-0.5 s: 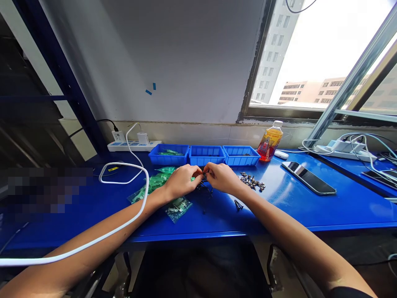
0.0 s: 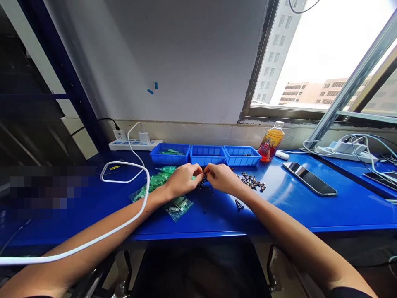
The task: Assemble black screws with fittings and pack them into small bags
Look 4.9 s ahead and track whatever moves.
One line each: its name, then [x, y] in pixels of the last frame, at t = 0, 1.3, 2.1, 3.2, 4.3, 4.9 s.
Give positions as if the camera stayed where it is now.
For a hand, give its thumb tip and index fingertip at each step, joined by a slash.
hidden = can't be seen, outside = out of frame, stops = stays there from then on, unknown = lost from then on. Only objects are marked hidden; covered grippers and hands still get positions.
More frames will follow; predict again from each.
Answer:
left hand: [202, 175]/[201, 178] [202, 170]/[201, 173] [206, 175]/[211, 180] [209, 180]/[211, 182] [208, 178]/[210, 180] [202, 173]/[207, 166]
right hand: [209, 174]/[203, 175] [203, 174]/[201, 178] [206, 185]/[205, 185] [210, 187]/[205, 187] [210, 180]/[208, 181] [205, 174]/[204, 176]

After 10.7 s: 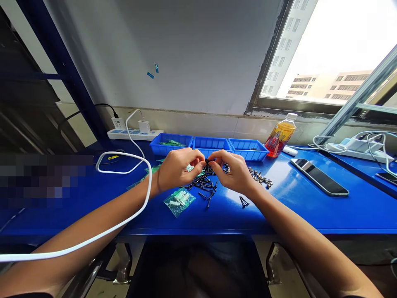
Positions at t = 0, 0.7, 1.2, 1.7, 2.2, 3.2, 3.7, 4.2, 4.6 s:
black screw with fitting: [207, 161] [207, 161] [207, 162] [206, 161] [220, 143] hidden hidden hidden hidden
left hand: [204, 163]/[202, 165] [203, 163]/[202, 164] [204, 164]/[204, 164] [203, 161]/[204, 166] [205, 171]/[205, 173] [205, 179]/[205, 181] [205, 179]/[205, 180] [202, 163]/[198, 165] [200, 166]/[199, 167]
right hand: [211, 162]/[207, 163] [210, 160]/[210, 166] [210, 162]/[209, 165] [207, 163]/[204, 159] [223, 143]/[221, 144] [212, 167]/[206, 168] [211, 168]/[208, 173] [206, 164]/[202, 166] [205, 164]/[203, 165]

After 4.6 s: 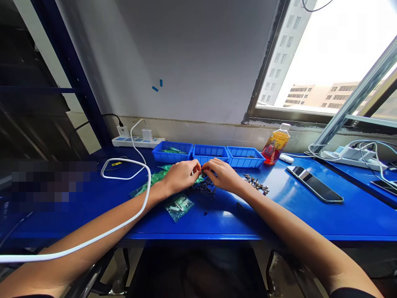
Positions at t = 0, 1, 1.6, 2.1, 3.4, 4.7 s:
left hand: [200, 172]/[199, 173] [199, 166]/[199, 170] [200, 165]/[199, 169] [201, 166]/[200, 165] [201, 163]/[199, 164] [201, 165]/[200, 167]

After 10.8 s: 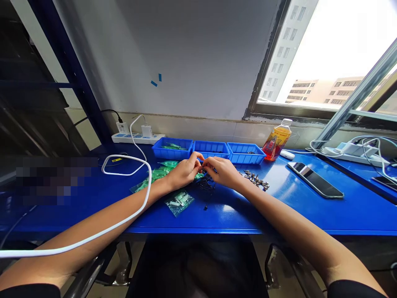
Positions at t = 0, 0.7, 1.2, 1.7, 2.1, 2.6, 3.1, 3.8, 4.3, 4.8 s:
black screw with fitting: [203, 166] [223, 149] hidden hidden hidden hidden hidden hidden hidden hidden
left hand: [201, 167]/[204, 162] [203, 175]/[203, 175] [203, 176]/[202, 176] [202, 177]/[202, 177] [203, 178]/[202, 177] [203, 178]/[201, 177] [203, 174]/[199, 177] [201, 179]/[201, 179] [199, 185]/[199, 183] [199, 178]/[199, 180]
right hand: [205, 168]/[203, 170] [226, 148]/[225, 152] [228, 150]/[225, 152] [218, 156]/[214, 156] [222, 167]/[216, 168] [210, 169]/[204, 171] [206, 169]/[201, 169] [214, 171]/[208, 172] [211, 174]/[207, 177] [207, 175]/[202, 178]

